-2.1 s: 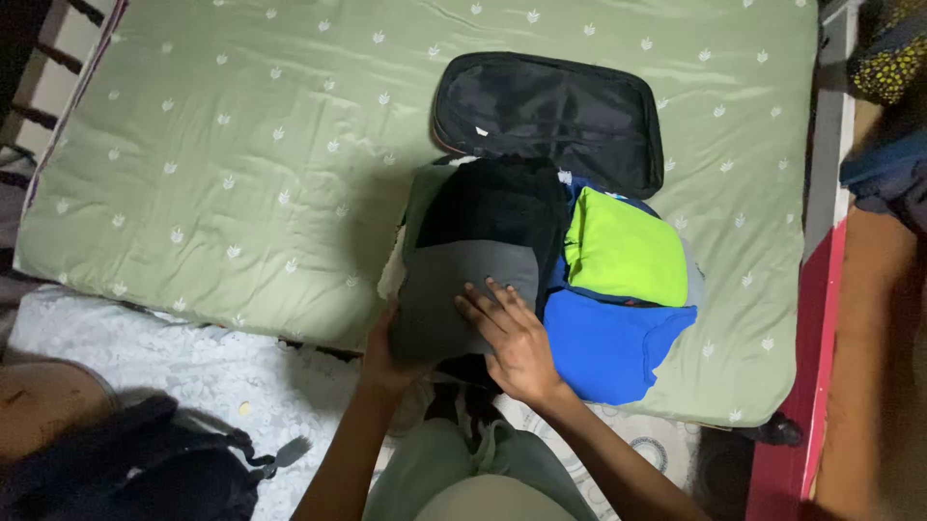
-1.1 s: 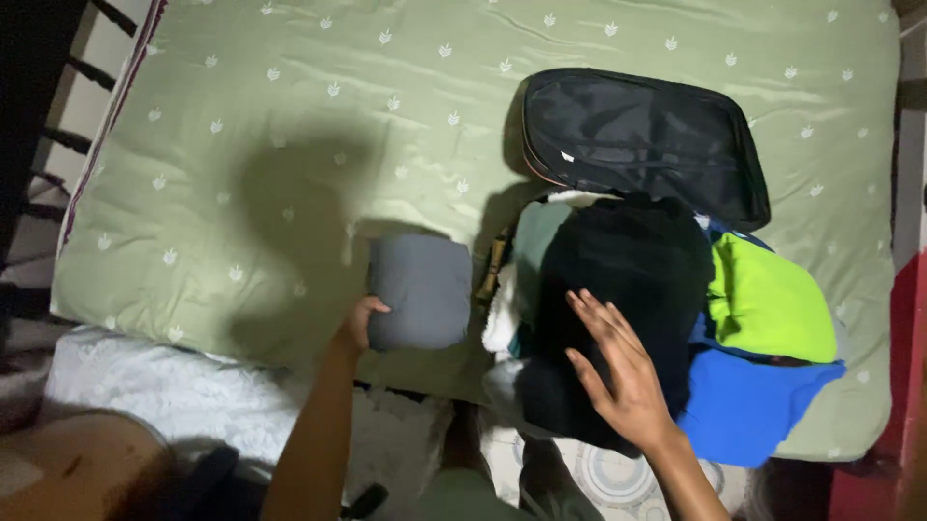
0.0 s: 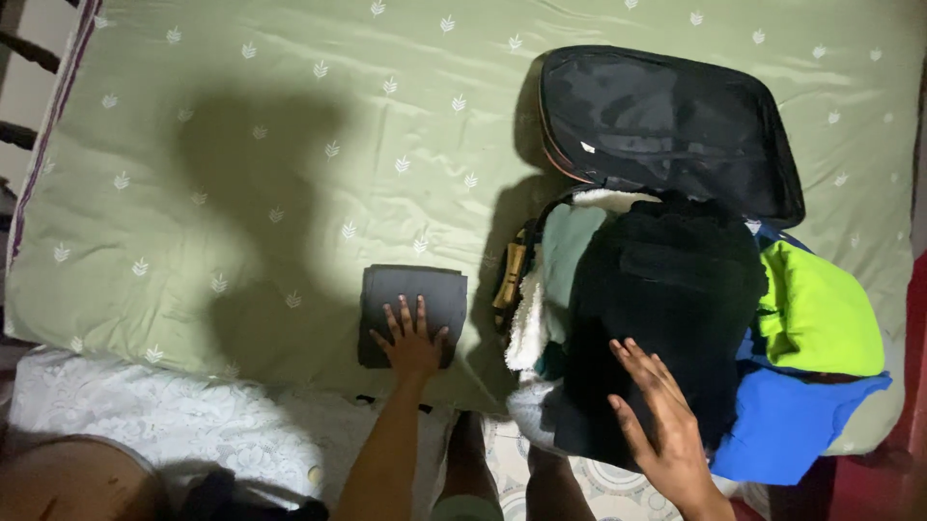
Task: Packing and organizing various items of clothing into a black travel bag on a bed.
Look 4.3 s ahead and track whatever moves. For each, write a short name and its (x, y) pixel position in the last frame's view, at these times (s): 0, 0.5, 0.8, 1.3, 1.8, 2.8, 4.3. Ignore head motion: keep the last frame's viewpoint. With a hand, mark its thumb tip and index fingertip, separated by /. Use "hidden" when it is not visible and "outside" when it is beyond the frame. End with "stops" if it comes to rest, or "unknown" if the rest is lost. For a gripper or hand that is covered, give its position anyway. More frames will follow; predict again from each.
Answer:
neon green and gray garment: (821, 314) (821, 314) (821, 314) (821, 292) (878, 276) (926, 270) (653, 283)
left hand: (447, 327)/(419, 295) (570, 319)/(522, 269) (815, 377)/(793, 294) (819, 347)/(781, 285) (750, 273)/(754, 271) outside/(889, 256) (642, 308)/(623, 278)
right hand: (615, 399)/(620, 351) (731, 370)/(759, 327) (832, 375)/(873, 317) (816, 357)/(853, 288) outside (917, 355)/outside (763, 302)/(749, 268)

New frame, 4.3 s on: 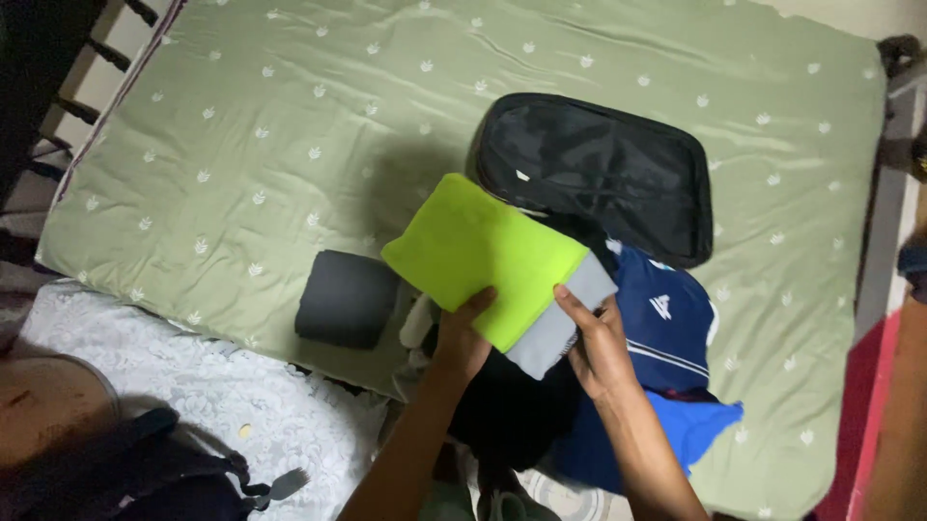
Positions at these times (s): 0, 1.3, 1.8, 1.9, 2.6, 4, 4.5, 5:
neon green and gray garment: (495, 271) (364, 229) (361, 225) (358, 223) (347, 215) stops
bright blue folded shirt: (659, 439) (659, 439) (659, 439) (659, 439) (659, 439) (630, 443) (628, 451) (652, 404)
left hand: (491, 294)/(490, 271) (349, 215)/(308, 209) (393, 219)/(378, 190) (394, 220)/(375, 192) (506, 279)/(482, 217) (593, 433)/(609, 411) (595, 426)/(592, 402) (570, 365)/(619, 372)
right hand: (562, 292)/(573, 270) (517, 324)/(514, 302) (504, 317)/(507, 297) (501, 307)/(504, 290) (553, 312)/(558, 296) (635, 446)/(633, 400) (646, 440)/(646, 413) (710, 415)/(721, 407)

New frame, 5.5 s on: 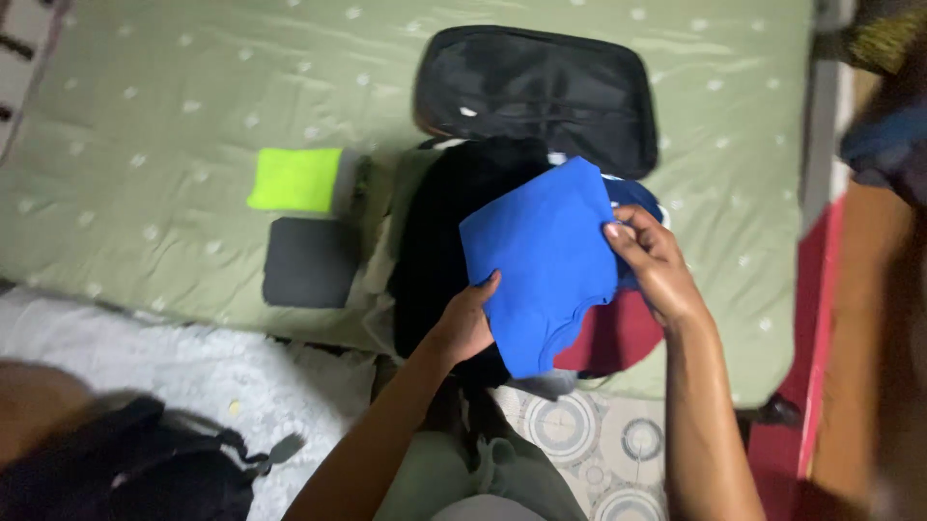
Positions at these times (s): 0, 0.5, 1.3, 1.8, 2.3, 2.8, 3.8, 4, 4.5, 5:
bright blue folded shirt: (540, 263) (309, 256) (292, 268) (296, 268) (287, 270) (290, 275) (307, 267) stops
black pants: (442, 239) (442, 239) (442, 239) (442, 239) (442, 239) (442, 239) (442, 239) (472, 265) (479, 260) (481, 262)
left hand: (491, 273)/(519, 275) (253, 289)/(282, 263) (266, 293)/(248, 283) (272, 294)/(241, 291) (227, 309)/(234, 295) (272, 290)/(276, 283) (410, 273)/(383, 247) (425, 255)/(395, 235) (444, 251)/(413, 241) (447, 258)/(416, 232)
right hand: (607, 228)/(603, 223) (549, 235)/(537, 234) (417, 254)/(419, 221) (372, 263)/(368, 231) (378, 274)/(373, 243) (384, 276)/(382, 245) (471, 298)/(489, 252) (519, 289)/(558, 262) (521, 253)/(539, 248) (515, 227)/(512, 227)

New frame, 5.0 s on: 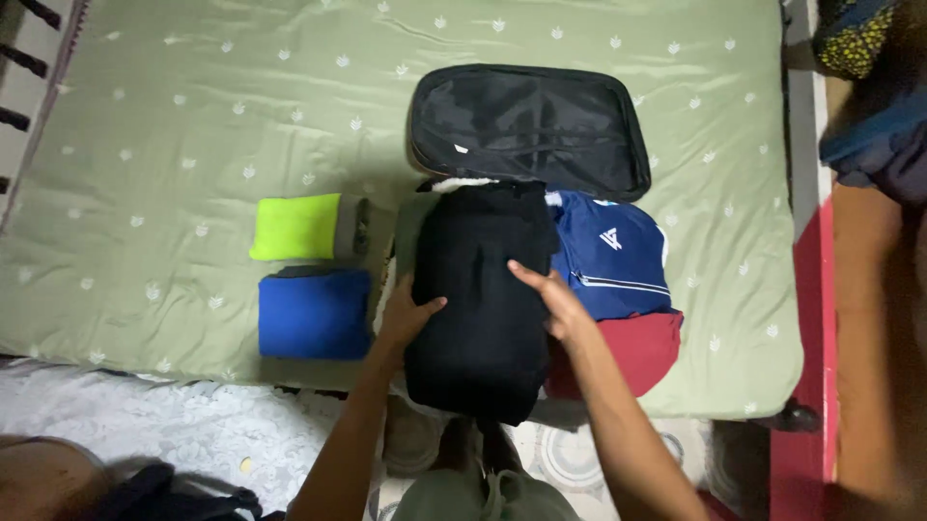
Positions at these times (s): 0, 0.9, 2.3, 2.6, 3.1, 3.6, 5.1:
black pants: (479, 300) (527, 288) (634, 249) (537, 273) (552, 265) (455, 263) (490, 280)
left hand: (444, 297)/(412, 273) (512, 271)/(497, 227) (479, 267)/(500, 244) (431, 272)/(425, 260) (494, 264)/(485, 224) (373, 302)/(382, 291) (407, 260)/(396, 230)
right hand: (511, 267)/(508, 264) (576, 294)/(575, 280) (736, 290)/(718, 262) (612, 304)/(602, 296) (647, 257)/(674, 255) (466, 323)/(470, 272) (680, 289)/(682, 294)

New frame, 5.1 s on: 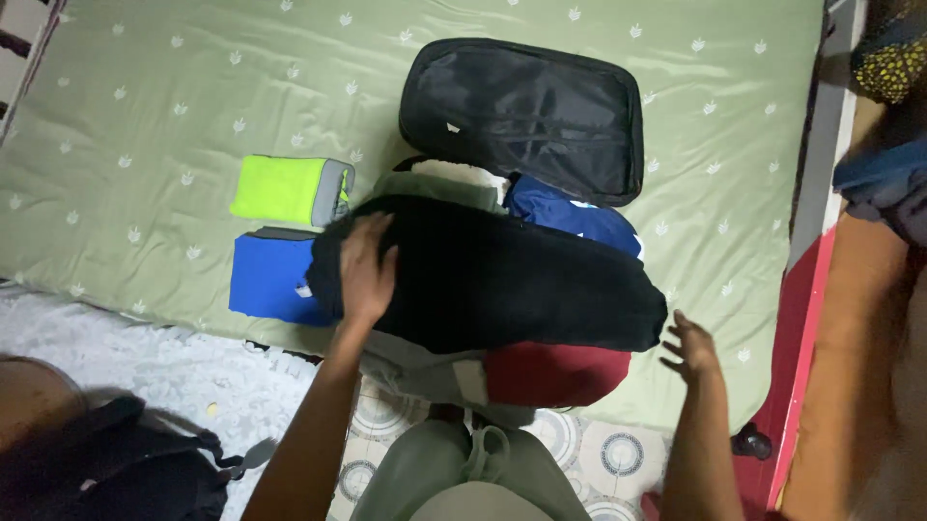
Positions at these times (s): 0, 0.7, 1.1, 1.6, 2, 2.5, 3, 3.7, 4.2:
black pants: (478, 278) (478, 284) (504, 280) (501, 280) (448, 274) (448, 270) (453, 276) (423, 265) (503, 259)
left hand: (393, 249)/(386, 217) (389, 214)/(386, 207) (494, 298)/(493, 273) (446, 272)/(451, 253) (395, 261)/(429, 240) (422, 265)/(420, 238) (339, 289)/(305, 311) (332, 275)/(277, 265) (515, 334)/(530, 283)
right hand: (674, 311)/(677, 315) (681, 323)/(669, 318) (691, 308)/(707, 287) (671, 319)/(678, 302) (490, 343)/(486, 316) (492, 291)/(500, 246) (487, 291)/(497, 246) (490, 294)/(496, 251) (621, 246)/(575, 230)

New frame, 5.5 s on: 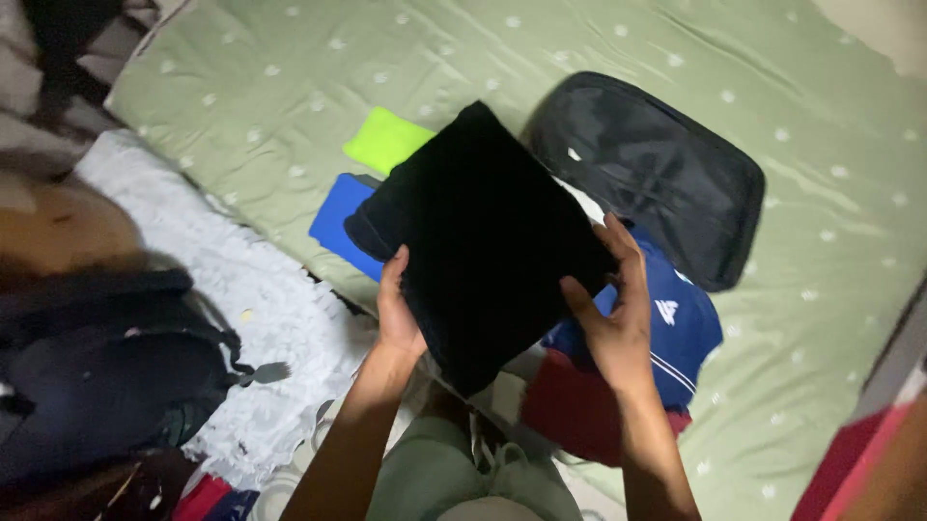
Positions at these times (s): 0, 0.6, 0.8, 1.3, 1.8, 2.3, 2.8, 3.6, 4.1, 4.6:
black pants: (482, 246) (296, 185) (287, 158) (265, 138) (270, 149) (264, 139) (257, 135) stops
left hand: (401, 251)/(438, 241) (211, 197)/(245, 176) (206, 167)/(237, 150) (199, 147)/(225, 131) (208, 150)/(238, 144) (222, 144)/(198, 150) (379, 193)/(356, 164) (527, 289)/(520, 231) (494, 290)/(527, 245) (503, 221)/(537, 199)
right hand: (566, 283)/(599, 229) (393, 219)/(409, 181) (341, 180)/(352, 142) (419, 237)/(431, 214) (441, 243)/(446, 227) (434, 237)/(441, 226) (429, 230)/(432, 207) (573, 319)/(600, 293) (577, 325)/(610, 297) (575, 325)/(608, 298)

